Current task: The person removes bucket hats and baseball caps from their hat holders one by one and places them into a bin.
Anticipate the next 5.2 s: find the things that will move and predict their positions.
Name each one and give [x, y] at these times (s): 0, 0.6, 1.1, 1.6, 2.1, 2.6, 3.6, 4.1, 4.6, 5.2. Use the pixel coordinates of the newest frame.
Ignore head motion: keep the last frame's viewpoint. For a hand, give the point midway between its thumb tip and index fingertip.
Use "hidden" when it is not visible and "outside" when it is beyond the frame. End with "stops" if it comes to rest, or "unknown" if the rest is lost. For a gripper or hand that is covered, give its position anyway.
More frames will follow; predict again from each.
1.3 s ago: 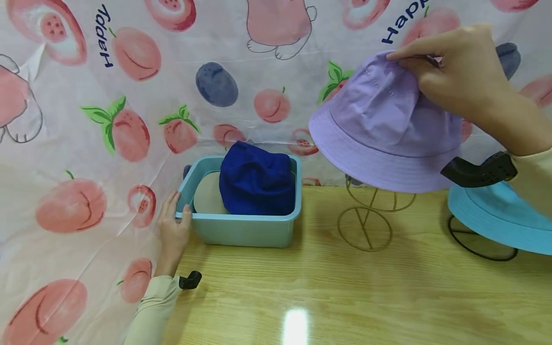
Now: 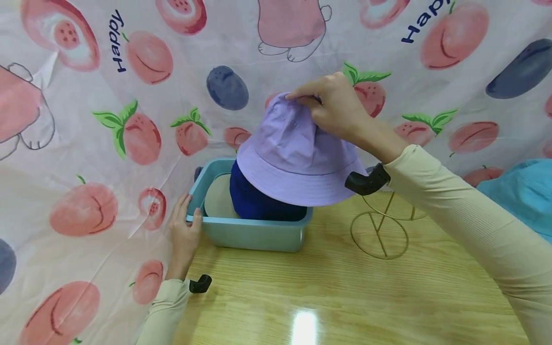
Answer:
purple bucket hat: [298, 152] [270, 155] [259, 160] [253, 173] [259, 172] stops
right hand: [294, 98] [262, 101] [248, 113] [233, 134] [253, 149] [254, 163] [282, 159] [309, 160] [336, 160] [371, 166]

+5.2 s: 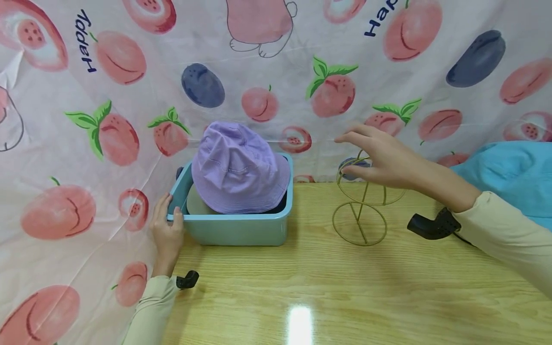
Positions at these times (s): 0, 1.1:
right hand: [340, 156] [405, 167]

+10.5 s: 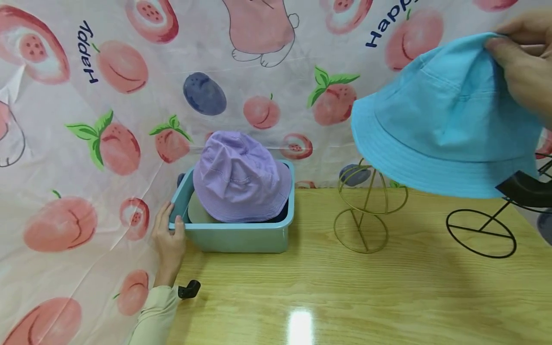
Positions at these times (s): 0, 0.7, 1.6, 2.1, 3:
light blue bucket hat: hidden [364, 121] [293, 112] [240, 126] [239, 194]

